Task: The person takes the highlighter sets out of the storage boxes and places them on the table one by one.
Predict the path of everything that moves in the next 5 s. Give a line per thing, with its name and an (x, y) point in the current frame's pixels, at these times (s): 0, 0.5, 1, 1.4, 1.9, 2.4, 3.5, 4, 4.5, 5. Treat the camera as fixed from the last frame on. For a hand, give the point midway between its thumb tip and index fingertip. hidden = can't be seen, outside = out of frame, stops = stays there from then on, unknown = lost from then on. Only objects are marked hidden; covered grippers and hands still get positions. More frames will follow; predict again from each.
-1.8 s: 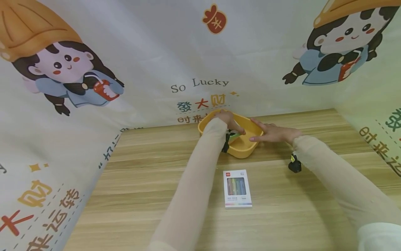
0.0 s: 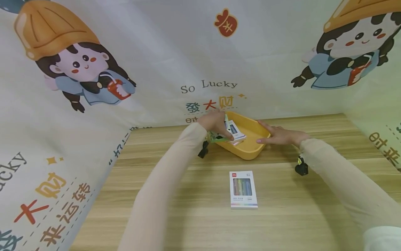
green panda highlighter box: (220, 130) (214, 134) (213, 139) (212, 144) (210, 149) (210, 153) (208, 164) (212, 172) (213, 176) (215, 180)
left hand: (222, 126) (217, 132) (217, 137) (217, 141) (215, 145) (214, 149) (214, 160) (217, 167) (218, 171) (219, 176)

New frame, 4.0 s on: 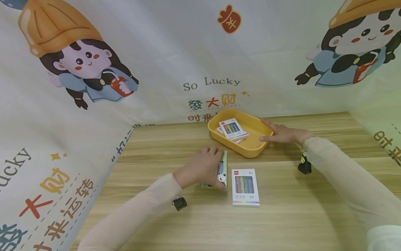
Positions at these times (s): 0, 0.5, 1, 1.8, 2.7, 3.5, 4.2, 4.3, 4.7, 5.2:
green panda highlighter box: (214, 169) (215, 173) (217, 178) (219, 183) (219, 186) stops
left hand: (219, 165) (220, 169) (222, 174) (223, 178) (223, 181) stops

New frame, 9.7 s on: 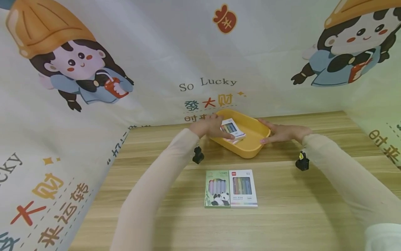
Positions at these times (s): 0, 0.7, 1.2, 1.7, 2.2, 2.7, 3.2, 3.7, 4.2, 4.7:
left hand: (222, 127) (224, 121) (224, 120) (228, 120) (228, 119) (230, 124) (232, 127) (233, 131) (232, 131) (235, 134)

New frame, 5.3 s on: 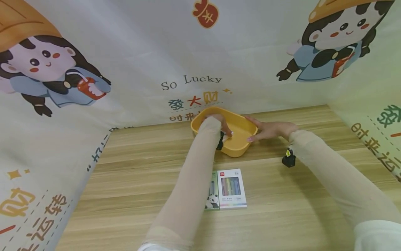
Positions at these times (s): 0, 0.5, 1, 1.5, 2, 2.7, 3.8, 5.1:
white highlighter box with red logo: hidden hidden (220, 131) (220, 130) (216, 124) (210, 120) (203, 124) (199, 130)
left hand: (220, 132) (218, 128) (218, 121) (217, 121) (217, 118) (213, 119) (205, 124) (202, 132)

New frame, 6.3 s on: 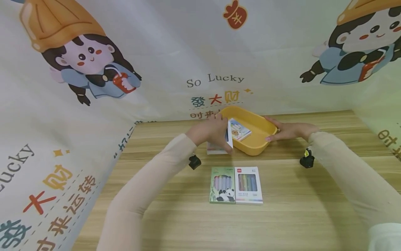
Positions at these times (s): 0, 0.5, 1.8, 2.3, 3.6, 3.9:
white highlighter box with red logo: (219, 138) (217, 142) (210, 153) (206, 157) (199, 167) (197, 171)
left hand: (223, 136) (220, 141) (214, 149) (212, 152) (204, 162) (203, 166)

